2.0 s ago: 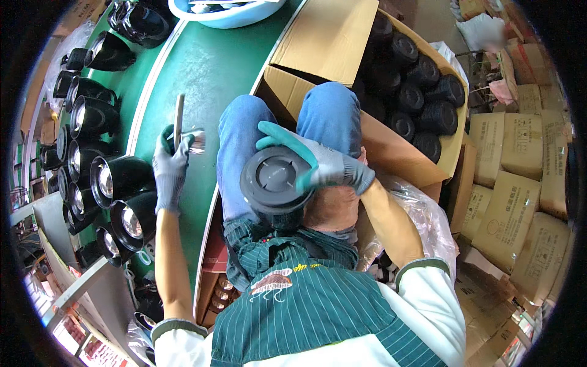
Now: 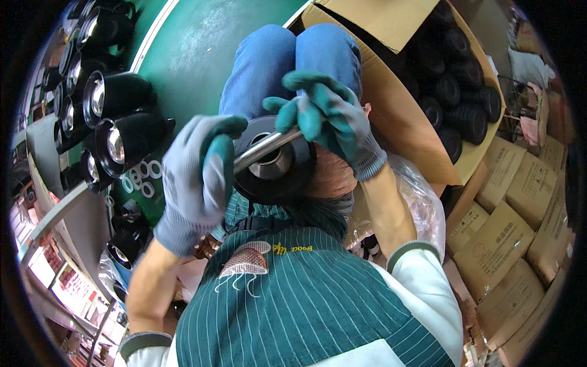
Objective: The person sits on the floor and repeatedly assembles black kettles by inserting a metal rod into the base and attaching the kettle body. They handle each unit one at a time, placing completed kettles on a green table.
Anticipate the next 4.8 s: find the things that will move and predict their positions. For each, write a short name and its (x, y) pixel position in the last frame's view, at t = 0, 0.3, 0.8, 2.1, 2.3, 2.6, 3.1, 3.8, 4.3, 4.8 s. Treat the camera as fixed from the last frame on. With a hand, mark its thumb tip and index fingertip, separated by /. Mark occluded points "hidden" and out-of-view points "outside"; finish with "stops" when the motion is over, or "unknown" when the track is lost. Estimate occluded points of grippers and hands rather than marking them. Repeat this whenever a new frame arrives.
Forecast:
metal T-handle wrench: (268, 149) (256, 144) (251, 129) (177, 59) stops
glossy black kettle: (274, 167) (274, 167) (274, 167) (159, 1) (130, 4) (141, 16) outside outside stops
glossy black kettle: outside outside outside outside outside outside outside outside (263, 99) (246, 88)
round black base cap: (274, 161) (260, 163) (257, 148) hidden hidden hidden hidden hidden hidden hidden
left hand: (232, 150)/(236, 123) (244, 89)/(250, 98) (310, 72)/(306, 72) (138, 32)/(112, 14) (121, 27)/(104, 14) (123, 41)/(109, 28) (126, 11)/(112, 5) (189, 31)/outside (241, 80)/(249, 73) (243, 100)/(252, 91)
right hand: (308, 108)/(290, 91) (334, 219)/(312, 211) (271, 254)/(273, 237) outside outside outside outside outside (431, 65)/(436, 67) (423, 50)/(452, 42)

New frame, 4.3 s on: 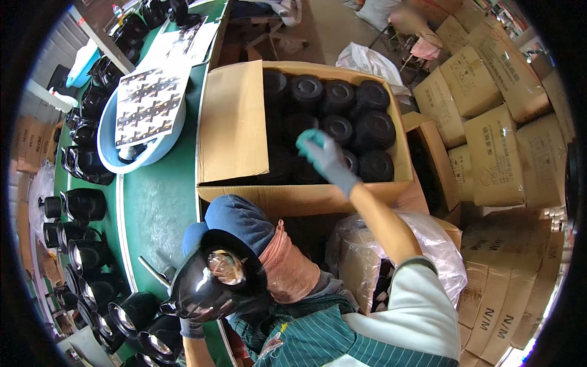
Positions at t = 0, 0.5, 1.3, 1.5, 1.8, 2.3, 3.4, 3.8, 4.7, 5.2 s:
metal T-handle wrench: (156, 272) (156, 272) (156, 272) (156, 272) (156, 272) (156, 272) (156, 272) (156, 266) (217, 280) (215, 309)
glossy black kettle: (218, 277) (202, 275) (205, 317) (199, 309) (190, 304) (200, 290) (216, 313) (225, 321) stops
round black base cap: hidden (294, 121) (232, 301) (237, 277) (229, 260) (250, 247) (218, 266) (224, 312) (234, 300) (234, 312)
left hand: (197, 278)/(199, 269) (208, 285)/(210, 275) (205, 311)/(207, 298) (179, 309)/(171, 297) (167, 308)/(154, 297) (164, 301)/(158, 289) (215, 307)/(204, 291) (171, 267)/(157, 268) (218, 306)/(203, 276) (194, 304)/(204, 286)
right hand: (295, 152)/(303, 143) (283, 144)/(294, 110) (265, 345)/(213, 285) (248, 316)/(221, 256) (222, 273)/(216, 232) (239, 256)/(222, 235) (244, 302)/(200, 257) (249, 327)/(191, 289) (213, 237)/(199, 240) (236, 270)/(257, 290)

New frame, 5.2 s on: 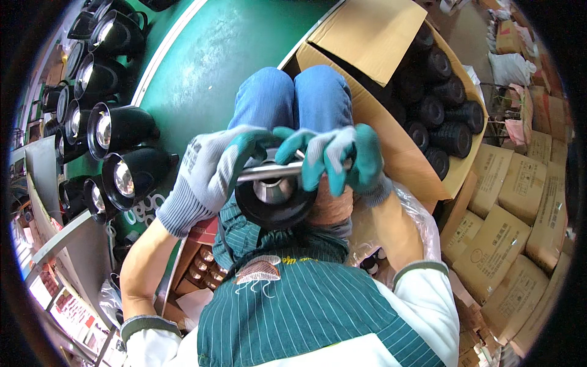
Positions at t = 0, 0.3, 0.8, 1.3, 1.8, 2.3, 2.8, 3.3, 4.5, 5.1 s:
metal T-handle wrench: (273, 172) (270, 175) (267, 160) (186, 92) (180, 93) stops
glossy black kettle: (276, 195) (276, 195) (276, 195) (280, 166) (180, 11) outside outside stops
glossy black kettle: (117, 33) (117, 33) (117, 33) (117, 33) (117, 33) (111, 18) (118, 17) (252, 135) (253, 159) (243, 179)
round black base cap: (276, 191) (279, 193) (267, 175) (300, 146) hidden hidden hidden hidden hidden hidden
round black base cap: hidden hidden hidden hidden hidden hidden hidden hidden (328, 162) (303, 189)
left hand: (252, 148)/(267, 135) (299, 109)/(314, 107) (278, 72)/(302, 74) (197, 113)/(178, 104) (177, 46)/(153, 18) (132, 20)/(118, 8) (119, 51)/(118, 34) (200, 149)/(204, 125) (212, 150)/(233, 137) (220, 163)/(244, 153)
right hand: (348, 141)/(332, 181) (306, 266)/(320, 246) (265, 270)/(261, 230) (296, 204)/(309, 120) outside/(216, 6) outside (156, 32)/(132, 14) (318, 232)/(338, 193) (317, 237)/(340, 124) (314, 246)/(291, 182)

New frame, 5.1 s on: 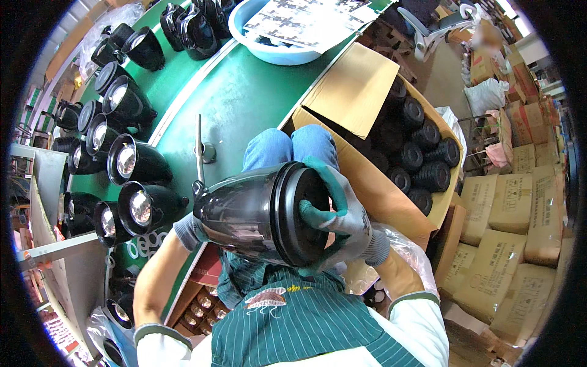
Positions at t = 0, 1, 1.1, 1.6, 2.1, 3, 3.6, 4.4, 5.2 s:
metal T-handle wrench: (200, 150) (200, 150) (200, 150) (200, 150) (200, 150) (192, 141) (294, 188) (285, 213) (200, 140)
glossy black kettle: (252, 213) (263, 192) (257, 193) (248, 191) (241, 184) (291, 213) (286, 227) (286, 227) (280, 227)
round black base cap: (302, 215) (325, 184) (323, 182) (317, 183) (306, 172) (294, 203) (295, 217) (283, 227) (283, 213)
left hand: (231, 203)/(251, 197) (212, 185)/(216, 165) (201, 182)/(203, 162) (195, 179)/(199, 160) (199, 180)/(197, 162) (207, 151)/(185, 143) (282, 219)/(278, 178) (314, 158)/(324, 158) (207, 155)/(195, 149)
right hand: (312, 267)/(294, 206) (326, 186)/(319, 150) (323, 183)/(317, 151) (309, 194)/(314, 150) (312, 212)/(311, 130) (315, 228)/(289, 168) (323, 160)/(304, 144) (281, 311)/(281, 291) (292, 255)/(286, 214)

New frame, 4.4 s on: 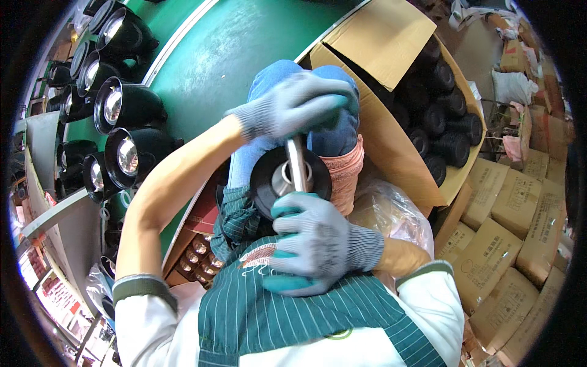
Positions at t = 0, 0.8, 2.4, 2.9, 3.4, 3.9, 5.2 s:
metal T-handle wrench: (296, 167) (199, 75) stops
glossy black kettle: (290, 185) (287, 182) outside stops
glossy black kettle: outside outside hidden (241, 56) (292, 146) (258, 143) (256, 154)
round black base cap: (291, 182) (292, 162) hidden hidden hidden hidden hidden
round black base cap: hidden hidden hidden hidden hidden (418, 144) (337, 161)
left hand: (340, 101)/(350, 103) (207, 90)/(193, 84) unknown
right hand: (280, 284)/(281, 259) (298, 214)/(296, 167) (303, 16)/(294, 18) (312, 148)/(308, 85) (348, 222)/(364, 170) (405, 141)/(439, 138) (327, 220)/(343, 97)

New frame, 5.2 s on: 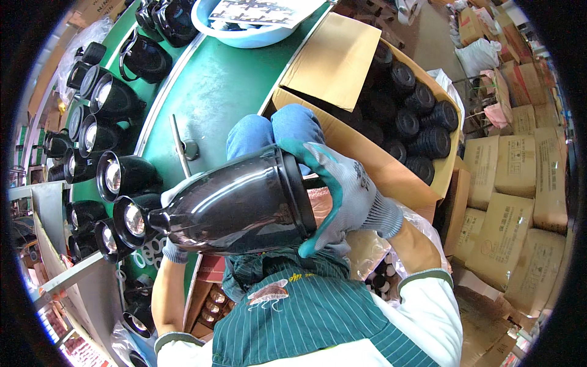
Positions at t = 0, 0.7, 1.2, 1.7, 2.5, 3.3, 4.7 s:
glossy black kettle: (234, 204) (222, 196) (224, 202) (214, 194) (251, 224) (164, 72) (154, 23)
glossy black kettle: (115, 97) (115, 97) (115, 97) (115, 97) (115, 97) (115, 97) (225, 112)
round black base cap: (297, 195) (286, 182) (288, 179) (274, 172) (304, 193) hidden hidden
left hand: (203, 200)/(203, 177) (178, 192)/(172, 168) (172, 205)/(168, 177) (162, 199)/(153, 168) (183, 205)/(173, 179) (147, 65)/(145, 63) (154, 169)/(137, 129)
right hand: (305, 246)/(288, 141) (311, 217)/(296, 152) (290, 202)/(284, 151) (267, 206)/(272, 157) (307, 233)/(299, 141) (206, 75)/(202, 83) (265, 150)/(263, 105)

